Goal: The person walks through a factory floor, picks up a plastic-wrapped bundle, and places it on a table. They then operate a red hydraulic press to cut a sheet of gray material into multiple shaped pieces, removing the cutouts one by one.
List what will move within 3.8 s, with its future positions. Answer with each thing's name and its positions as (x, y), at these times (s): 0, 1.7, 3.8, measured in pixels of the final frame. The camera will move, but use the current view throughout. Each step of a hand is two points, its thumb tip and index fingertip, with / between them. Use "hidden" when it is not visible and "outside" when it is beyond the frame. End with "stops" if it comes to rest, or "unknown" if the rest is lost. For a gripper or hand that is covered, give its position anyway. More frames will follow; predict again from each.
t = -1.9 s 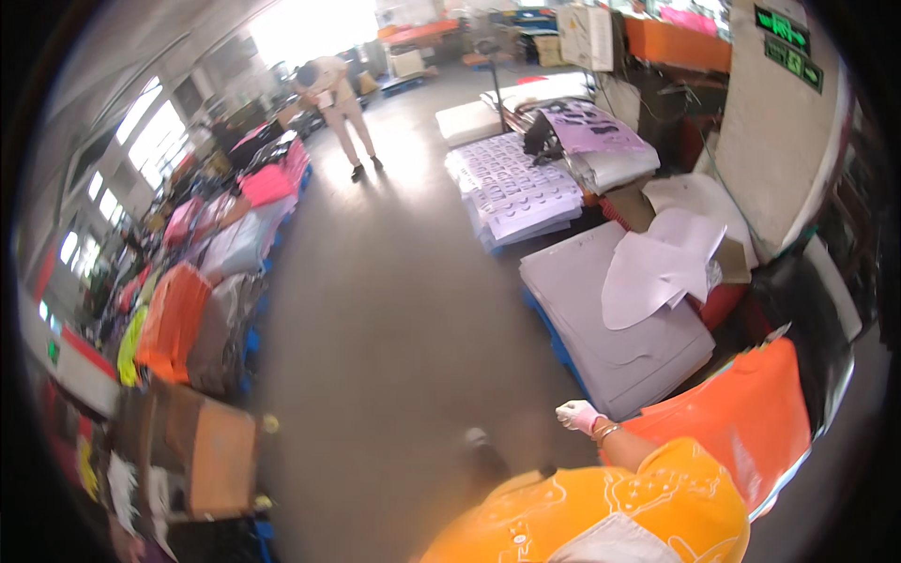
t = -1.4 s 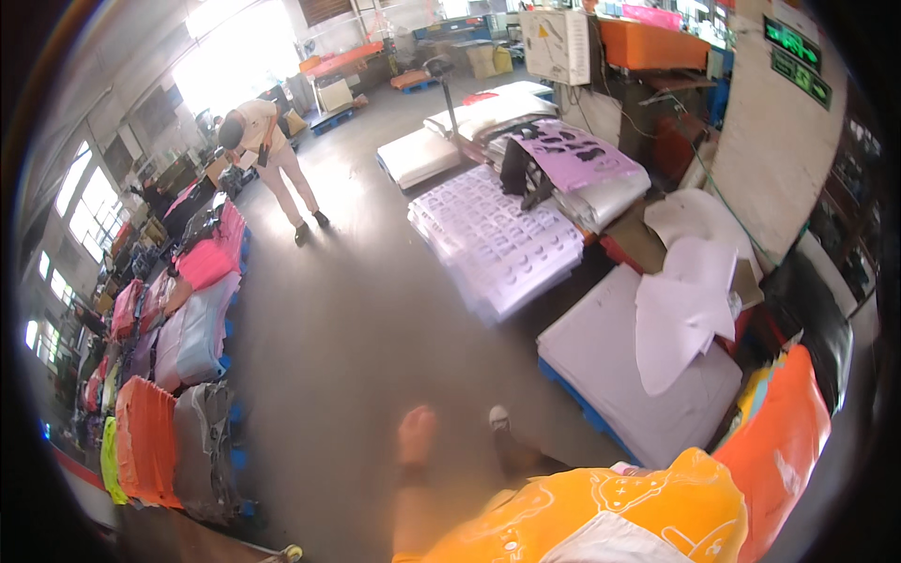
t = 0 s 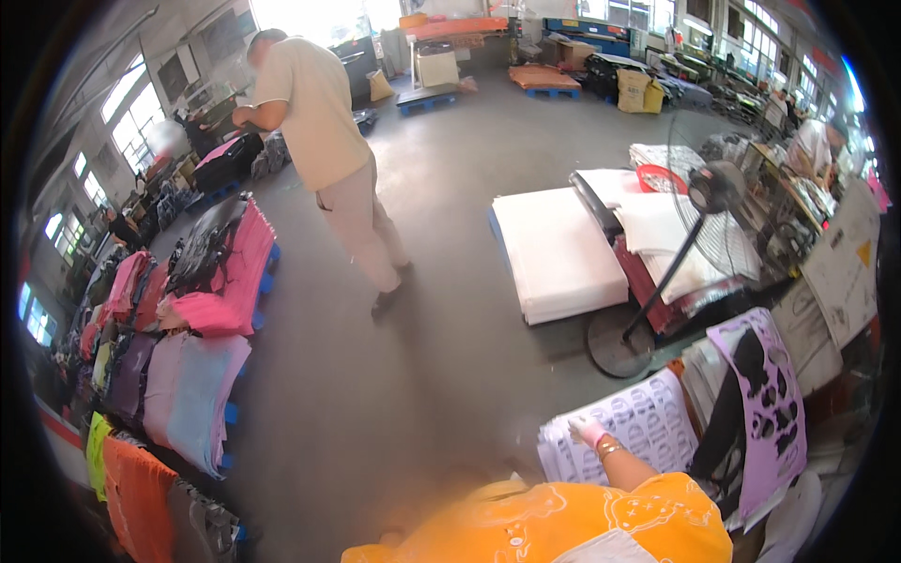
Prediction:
left hand: (409, 503)/(409, 503) (447, 136)/(446, 139) (641, 80)/(641, 81)
right hand: (567, 424)/(569, 426) (513, 171)/(515, 175) (643, 109)/(642, 110)

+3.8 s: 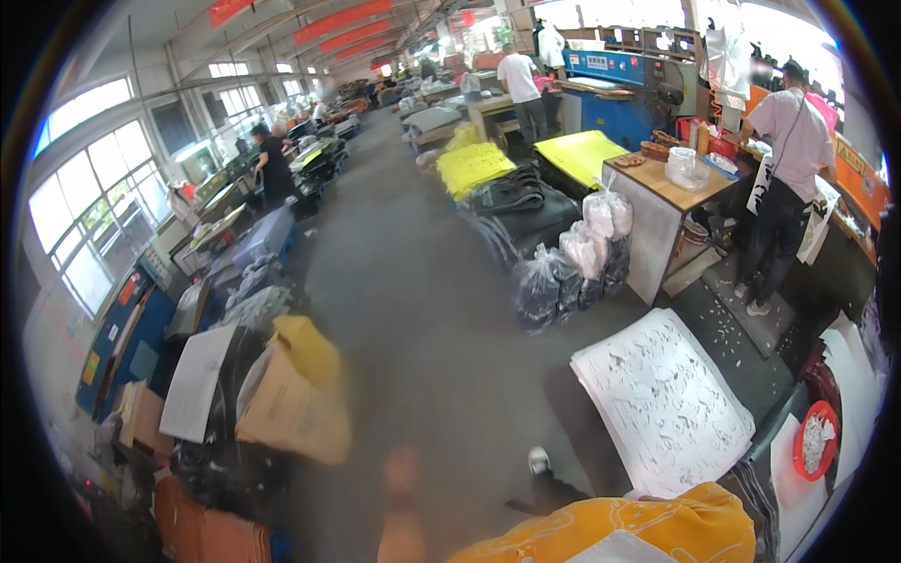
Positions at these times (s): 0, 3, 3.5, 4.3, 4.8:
left hand: (406, 456)/(408, 457) (352, 170)/(353, 172) (360, 160)/(360, 163) (362, 132)/(362, 133) (365, 142)/(364, 142)

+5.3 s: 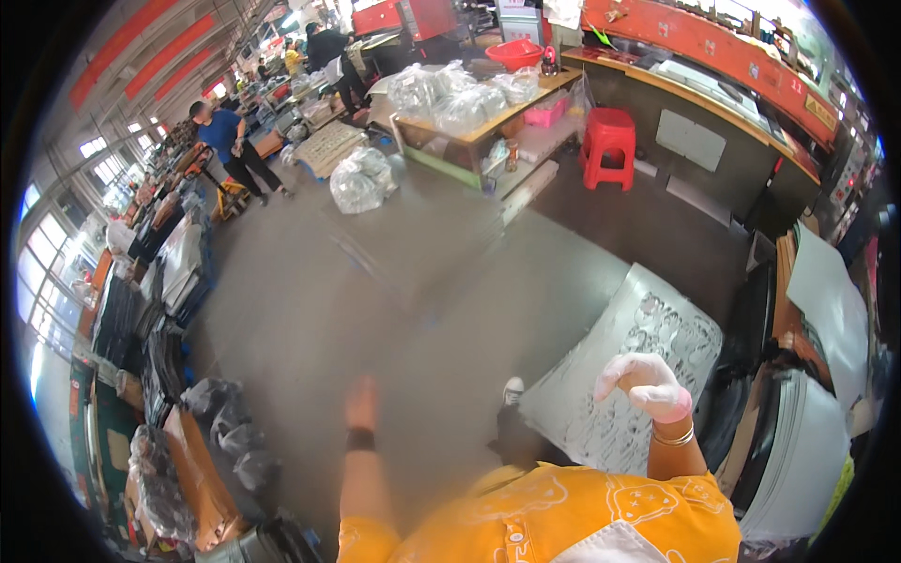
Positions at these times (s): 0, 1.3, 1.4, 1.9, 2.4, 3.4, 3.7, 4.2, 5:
knotted clear plastic bag of parts: (415, 90) (415, 90) (415, 90) (422, 91) (419, 94) (397, 133) (419, 165) (423, 171) (413, 150)
left hand: (371, 391)/(373, 388) (456, 100)/(456, 101) (443, 91)/(440, 91) (421, 79)/(409, 83) (412, 81)/(406, 86) (387, 123)/(383, 122) (398, 156)/(398, 157) (419, 160)/(417, 161) (419, 141)/(405, 139)
right hand: (636, 395)/(609, 380) (530, 69)/(526, 71) (525, 70)/(522, 71) (479, 97)/(477, 96) (478, 97)/(476, 94) (478, 96)/(478, 95) (481, 98)/(480, 97) (482, 98)/(480, 96) (475, 98)/(472, 97)

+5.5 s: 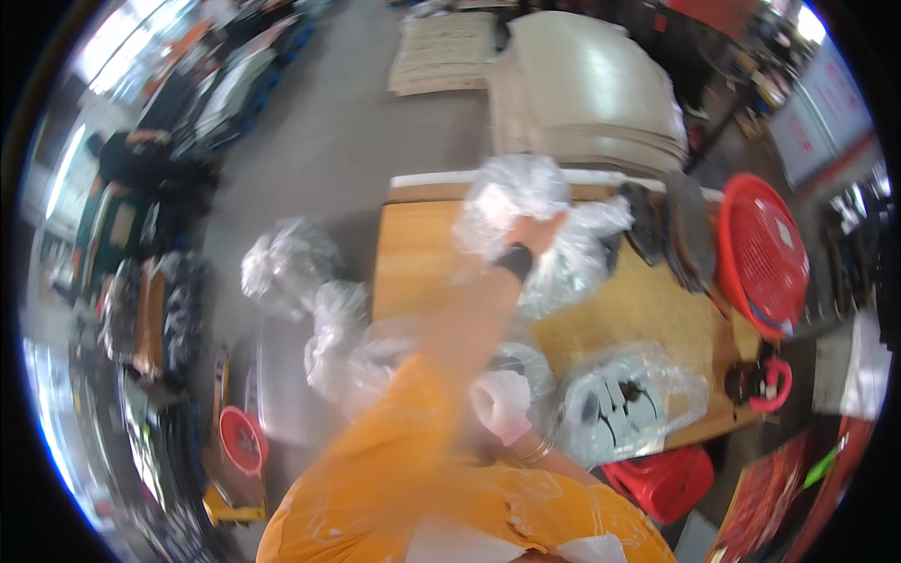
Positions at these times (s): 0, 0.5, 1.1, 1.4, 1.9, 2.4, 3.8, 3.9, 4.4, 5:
knotted clear plastic bag with white label: (542, 232) (419, 229) (274, 424) (327, 429) (327, 420) stops
knotted clear plastic bag of parts: (291, 265) (291, 265) (291, 265) (291, 265) (295, 268) (298, 268) (362, 225) (361, 226) (354, 233) (354, 233)
left hand: (564, 214)/(531, 227) (353, 216)/(361, 184) (262, 402)/(260, 402) (329, 435)/(319, 431) (269, 262)/(281, 278) (268, 262)/(270, 265) (362, 225)/(352, 216) (359, 228)/(350, 216) (320, 454)/(308, 446) (330, 419)/(327, 418)
right hand: (476, 387)/(475, 385) (482, 382)/(479, 382) (491, 333)/(491, 323) (411, 260)/(415, 243) (404, 248)/(407, 223) (394, 247)/(398, 226) (393, 249)/(398, 228) (393, 249)/(398, 229) (406, 240)/(409, 218) (484, 335)/(491, 319)

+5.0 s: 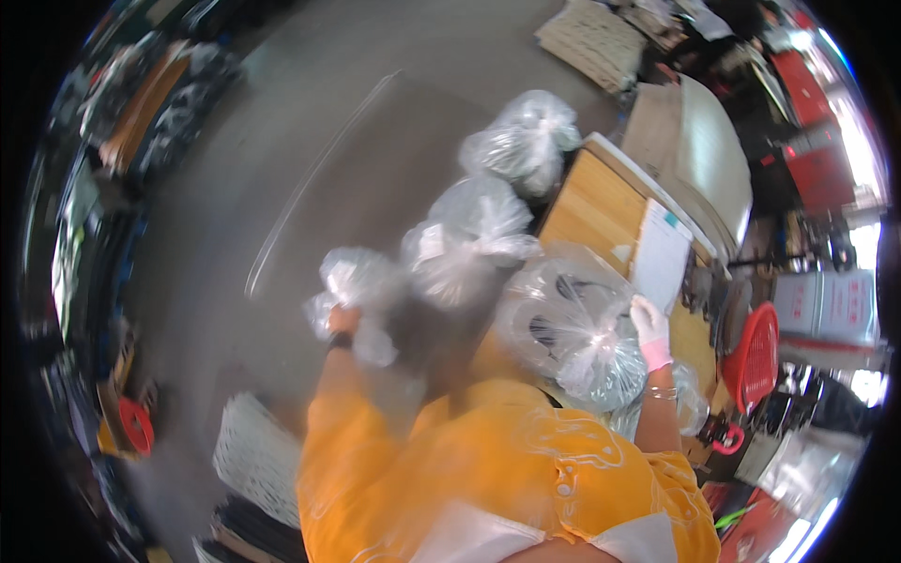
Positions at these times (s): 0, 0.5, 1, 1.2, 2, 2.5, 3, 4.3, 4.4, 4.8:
knotted clear plastic bag with white label: (360, 310) (386, 245) (537, 174) (542, 171) (594, 284) hidden hidden hidden hidden hidden
left hand: (356, 312)/(344, 308) (327, 236)/(322, 218) (540, 176)/(516, 162) (508, 170)/(502, 154) (539, 408)/(546, 395) (593, 543)/(598, 544) outside (701, 526)/(715, 527) (710, 511)/(724, 513) (702, 518)/(709, 519)
right hand: (633, 309)/(635, 298) (634, 314)/(638, 303) (648, 378)/(652, 371) (621, 413)/(622, 409) (577, 496)/(579, 487) outside outside outside stops

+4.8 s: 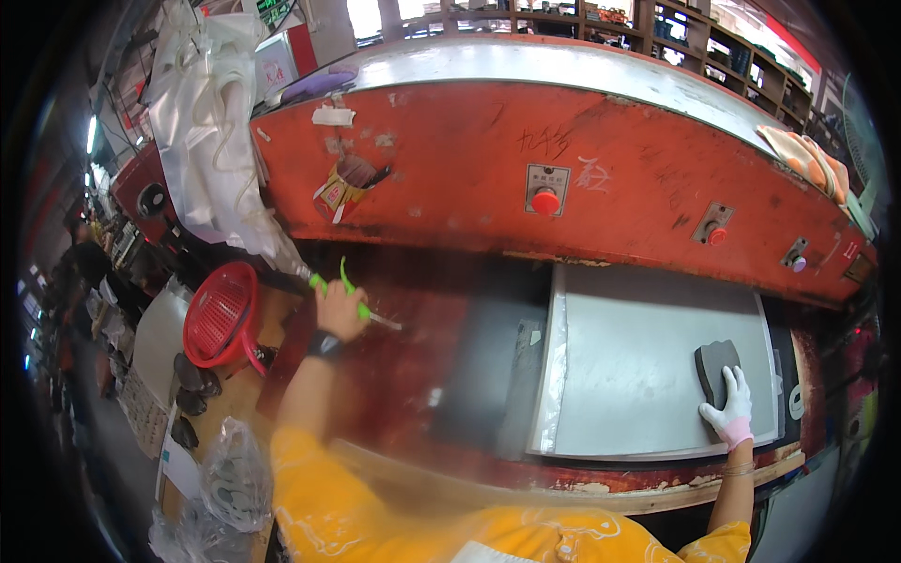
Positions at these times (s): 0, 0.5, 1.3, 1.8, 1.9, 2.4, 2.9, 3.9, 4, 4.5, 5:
green air blow gun: (342, 297) (488, 20) hidden hidden hidden hidden hidden (467, 65) stops
dark gray sole-shaped cutting die: (719, 376) (717, 373) (697, 382) (611, 366) (610, 364) (603, 368) (601, 355) stops
red sliding press table with wooden handle bar: (535, 457) (535, 457) (535, 457) (535, 457) (535, 457) (535, 457) (535, 457) (606, 348) (602, 342) (602, 341) (582, 383)
left hand: (367, 319)/(362, 302) (545, 53)/(527, 16) (563, 456)/(573, 438) (564, 446)/(570, 423) (564, 445)/(572, 422) (566, 437)/(571, 414) (557, 425)/(563, 405) (553, 346)/(552, 341) (554, 341)/(553, 336) (553, 337)/(552, 332) (553, 383)/(547, 383)
right hand: (706, 414)/(728, 372) (708, 402)/(722, 361) (688, 407)/(704, 364) (598, 397)/(617, 357) (599, 394)/(617, 354) (589, 397)/(606, 358) (624, 376)/(640, 346) (792, 253)/(807, 263) (786, 277)/(801, 282) (642, 364)/(651, 345) (626, 334)/(640, 304)

